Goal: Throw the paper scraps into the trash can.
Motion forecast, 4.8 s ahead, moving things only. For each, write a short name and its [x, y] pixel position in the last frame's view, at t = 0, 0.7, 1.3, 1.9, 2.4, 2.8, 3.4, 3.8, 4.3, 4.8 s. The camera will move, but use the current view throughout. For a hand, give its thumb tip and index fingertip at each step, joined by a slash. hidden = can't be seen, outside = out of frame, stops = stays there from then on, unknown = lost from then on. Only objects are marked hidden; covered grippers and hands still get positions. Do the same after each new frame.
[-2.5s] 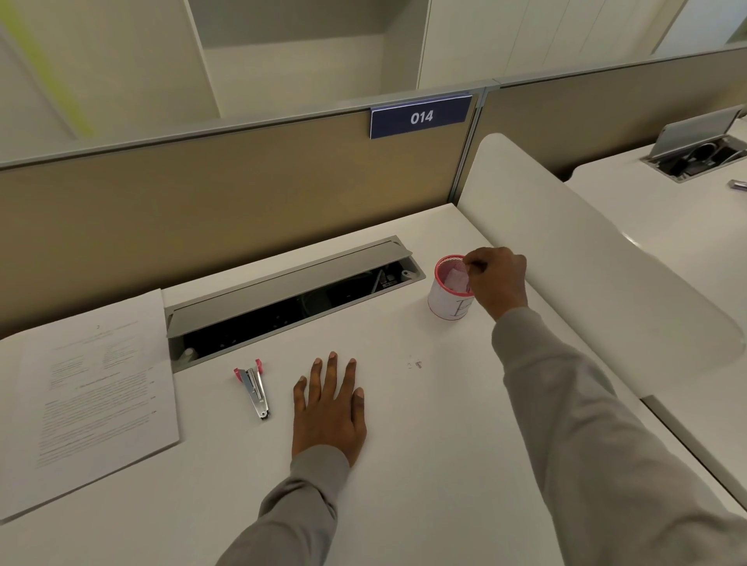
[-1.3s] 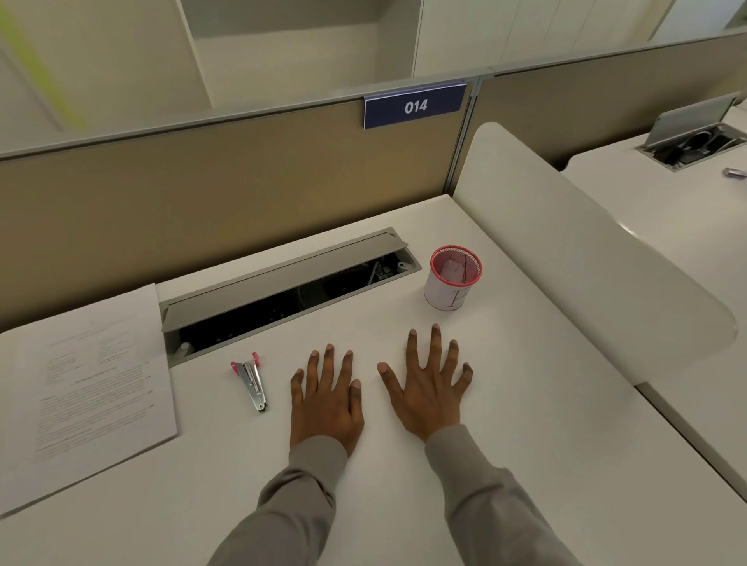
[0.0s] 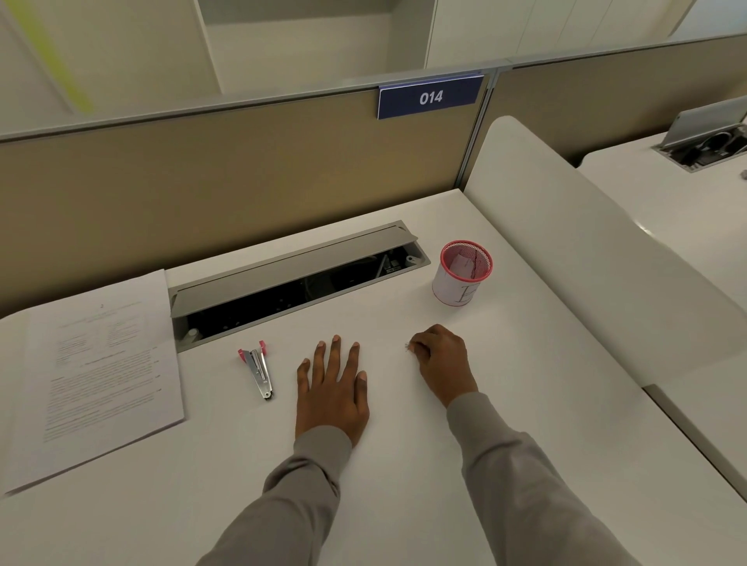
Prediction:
tiny paper scrap: [410, 347] [453, 277] [464, 258] hidden hidden hidden hidden hidden hidden hidden
tiny paper scrap: [410, 347] [410, 347] [410, 347] [410, 347] [409, 346] [409, 345] [408, 344] [412, 339] [474, 244] [469, 255]
right hand: [418, 346]/[412, 349] [458, 287]/[453, 286] [469, 258]/[470, 259] [440, 336]/[466, 324] [389, 377]/[388, 340] [412, 351]/[426, 324] [415, 346]/[410, 346] [424, 350]/[419, 350] [485, 246]/[479, 247] [481, 261]/[468, 255]

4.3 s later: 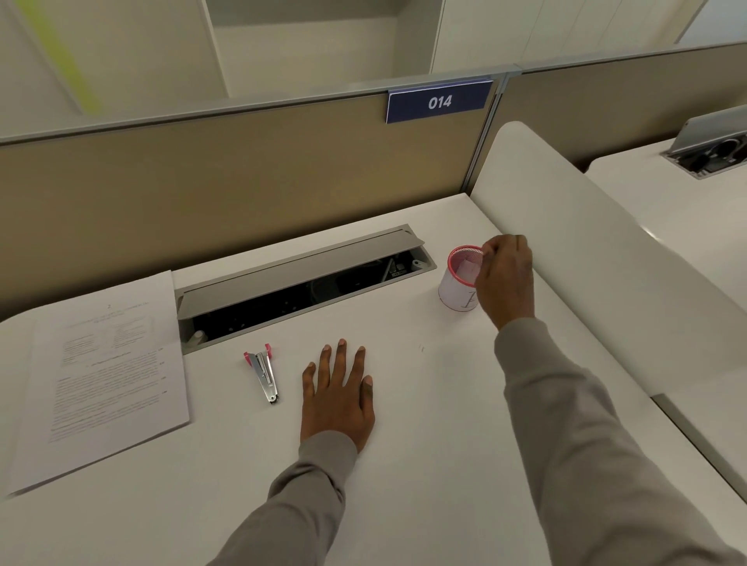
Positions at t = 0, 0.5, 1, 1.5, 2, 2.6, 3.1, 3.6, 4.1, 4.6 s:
tiny paper scrap: hidden hidden hidden [414, 341] [410, 341] [413, 342] [481, 253] hidden hidden hidden
right hand: [493, 252]/[487, 252] [489, 267]/[476, 261] [407, 367]/[453, 352] [410, 355]/[433, 343] [418, 342]/[415, 343] [424, 350]/[418, 352] [493, 254]/[486, 254] [435, 335]/[441, 326] [420, 345]/[416, 345] [424, 356]/[418, 355]

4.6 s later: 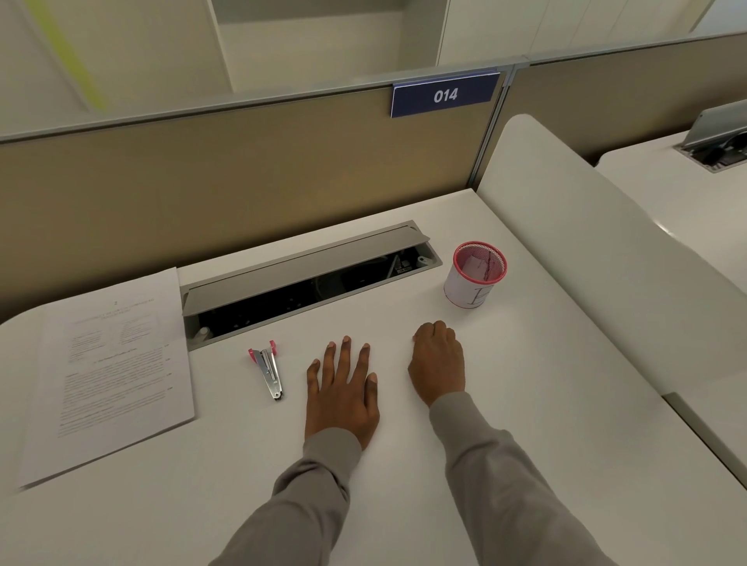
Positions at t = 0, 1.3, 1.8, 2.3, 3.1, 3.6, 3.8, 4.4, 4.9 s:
tiny paper scrap: hidden hidden [409, 338] [410, 336] [485, 254] hidden hidden hidden hidden
tiny paper scrap: hidden hidden hidden hidden hidden [419, 350] [420, 348] [477, 256] [480, 260]
right hand: [430, 354]/[423, 353] [432, 350]/[433, 337] [409, 337]/[410, 329] [420, 338]/[417, 340] [498, 260]/[487, 253] [424, 352]/[425, 352] [433, 359]/[432, 362] [486, 264]/[484, 261] [488, 263]/[485, 261]

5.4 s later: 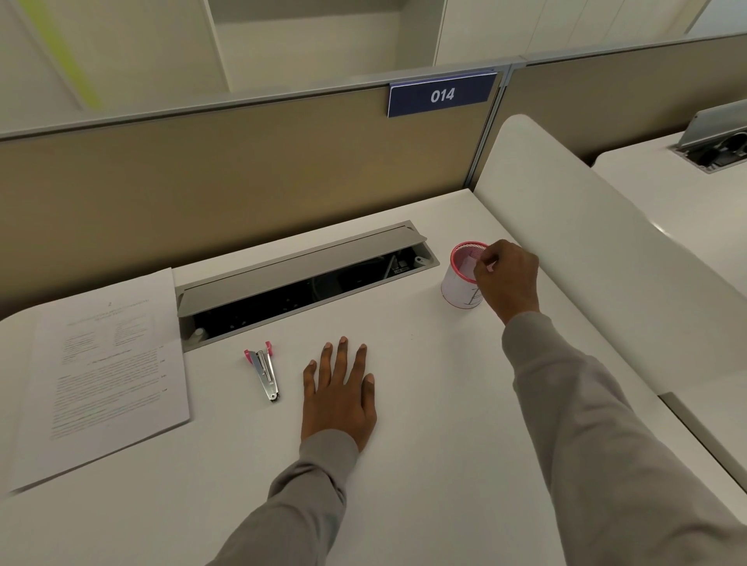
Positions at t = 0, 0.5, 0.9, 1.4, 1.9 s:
tiny paper scrap: hidden hidden [410, 338] [410, 334] [456, 259]
right hand: [484, 263]/[482, 263] [452, 283]/[450, 280] [412, 340]/[413, 332] [421, 333]/[416, 336] [462, 264]/[460, 267]

